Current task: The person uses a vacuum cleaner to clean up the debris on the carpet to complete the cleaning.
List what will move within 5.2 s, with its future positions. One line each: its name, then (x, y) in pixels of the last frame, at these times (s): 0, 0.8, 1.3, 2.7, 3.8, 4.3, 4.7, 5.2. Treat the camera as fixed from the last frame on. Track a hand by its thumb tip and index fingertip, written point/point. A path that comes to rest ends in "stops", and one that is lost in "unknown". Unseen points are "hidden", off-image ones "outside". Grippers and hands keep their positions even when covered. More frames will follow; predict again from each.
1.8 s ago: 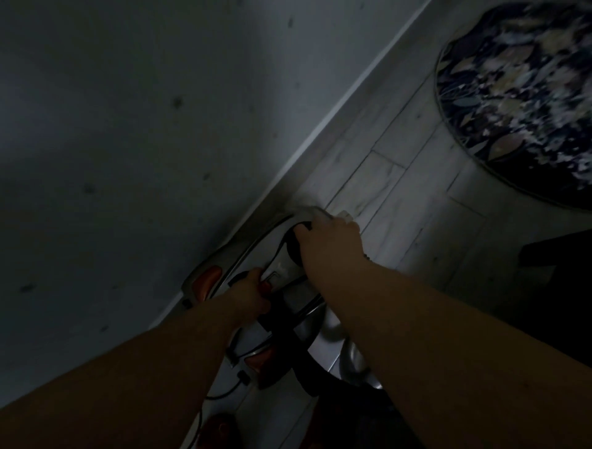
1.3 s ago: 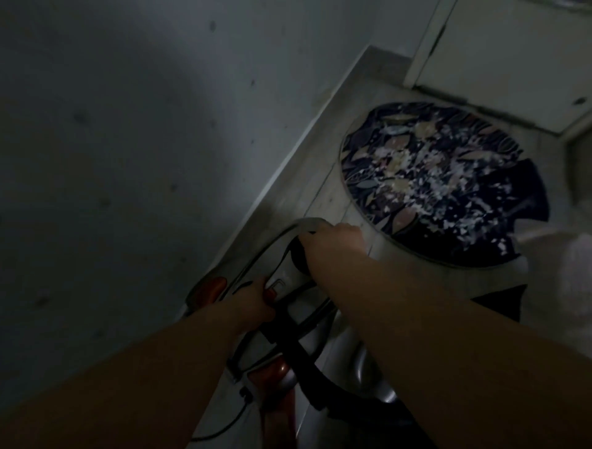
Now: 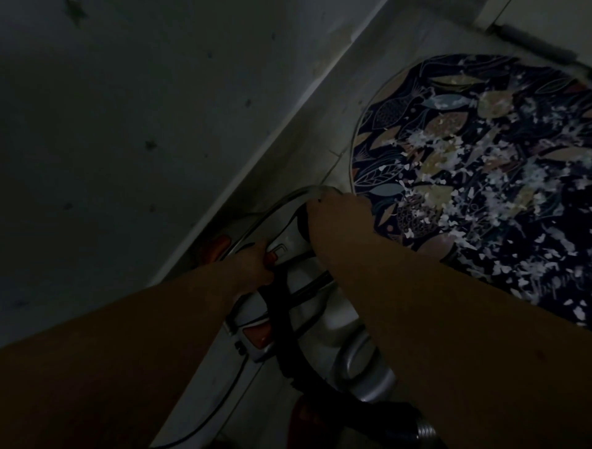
black vacuum nozzle handle with grey hose: (305, 375) (292, 349) (358, 407) (330, 192) (330, 194) (360, 152) (411, 77) hidden
left hand: (268, 277)/(270, 239) (250, 312)/(238, 257) (261, 348)/(250, 283) (273, 252)/(235, 233) (251, 242)/(229, 242) unknown
right hand: (316, 213)/(316, 211) (261, 355)/(292, 301) (290, 367)/(294, 310) (306, 171)/(303, 146) (271, 170)/(272, 164) unknown

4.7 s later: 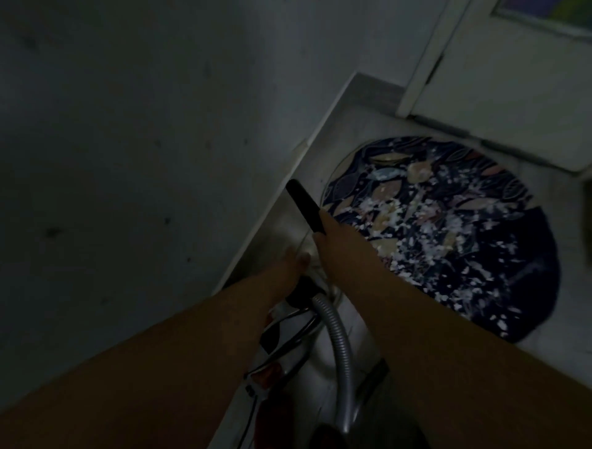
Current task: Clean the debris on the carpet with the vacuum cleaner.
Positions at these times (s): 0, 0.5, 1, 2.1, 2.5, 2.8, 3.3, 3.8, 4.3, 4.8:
black vacuum nozzle handle with grey hose: (328, 236) outside outside outside outside outside outside outside outside outside
right hand: (318, 233)/(321, 208) outside outside outside outside outside outside outside outside outside

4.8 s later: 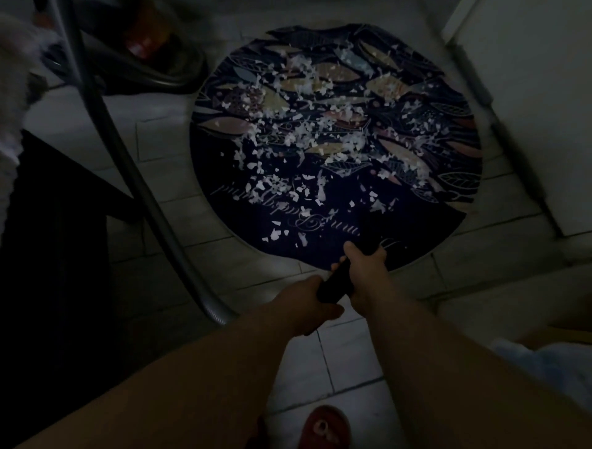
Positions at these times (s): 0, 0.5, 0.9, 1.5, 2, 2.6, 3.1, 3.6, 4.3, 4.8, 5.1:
black vacuum nozzle handle with grey hose: (342, 276) (314, 291) (282, 290) (272, 289) (269, 287) (266, 288) (249, 282) (254, 283) (260, 276) stops
left hand: (343, 308)/(329, 291) (314, 315)/(293, 300) (280, 312)/(265, 302) (265, 322)/(258, 303) (259, 314)/(256, 295) (255, 315)/(253, 296) (240, 314)/(234, 295) (244, 316)/(239, 296) (252, 302)/(249, 287) (253, 302)/(257, 286) (250, 300)/(254, 282)
right hand: (344, 246)/(366, 244) (315, 262)/(343, 262) (284, 260)/(310, 260) (274, 257)/(302, 258) (269, 267)/(297, 258) (267, 267)/(295, 256) (248, 263)/(276, 250) (253, 261)/(283, 252) (258, 259)/(284, 250) (262, 256)/(291, 251) (259, 258)/(286, 249)

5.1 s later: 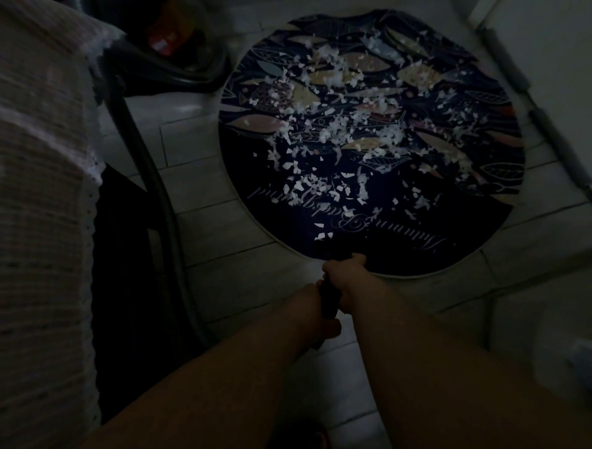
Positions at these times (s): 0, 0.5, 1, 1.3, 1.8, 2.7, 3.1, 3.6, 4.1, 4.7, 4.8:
black vacuum nozzle handle with grey hose: (332, 288) (325, 286) (359, 297) (360, 311) (354, 311) (363, 288) (381, 288) (402, 291) (401, 306) (404, 319) (396, 321)
left hand: (335, 317)/(330, 296) (326, 315)/(318, 297) (371, 336)/(354, 311) (376, 348)/(362, 326) (372, 344)/(362, 335) (373, 325)/(363, 312) (391, 323)/(377, 308) (414, 331)/(393, 300) (406, 336)/(398, 327) (410, 353)/(401, 345) (403, 355)/(391, 343)
right hand: (325, 267)/(348, 255) (318, 265)/(342, 255) (358, 273)/(377, 259) (356, 286)/(368, 269) (352, 278)/(364, 265) (352, 272)/(373, 247) (376, 269)/(394, 252) (400, 269)/(419, 252) (404, 285)/(429, 268) (405, 299)/(428, 283) (397, 301)/(421, 284)

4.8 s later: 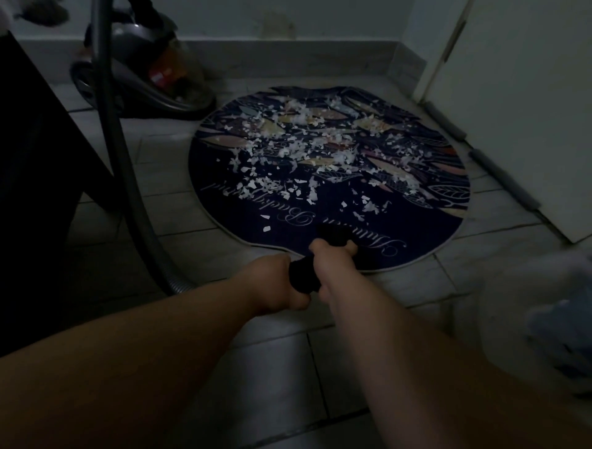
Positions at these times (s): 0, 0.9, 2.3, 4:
black vacuum nozzle handle with grey hose: (310, 267) (271, 247) (250, 237) (398, 282)
left hand: (309, 295)/(296, 281) (266, 274)/(257, 264) (247, 262)/(235, 256) (397, 311)/(385, 286)
right hand: (313, 247)/(347, 244) (270, 228)/(308, 227) (250, 220)/(285, 215) (409, 267)/(423, 275)

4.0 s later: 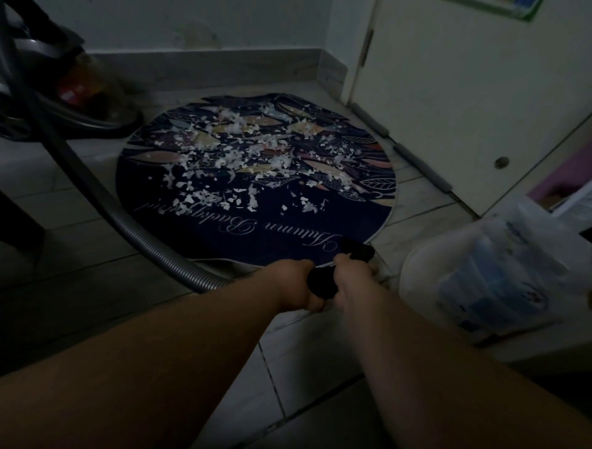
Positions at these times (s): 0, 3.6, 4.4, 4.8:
black vacuum nozzle handle with grey hose: (328, 276) (247, 230) (185, 165) (232, 181)
left hand: (326, 303)/(316, 281) (245, 251)/(228, 232) (163, 200)/(158, 186) (219, 210)/(205, 184)
right hand: (337, 260)/(353, 265) (256, 211)/(278, 212) (182, 144)/(240, 149) (215, 151)/(260, 167)

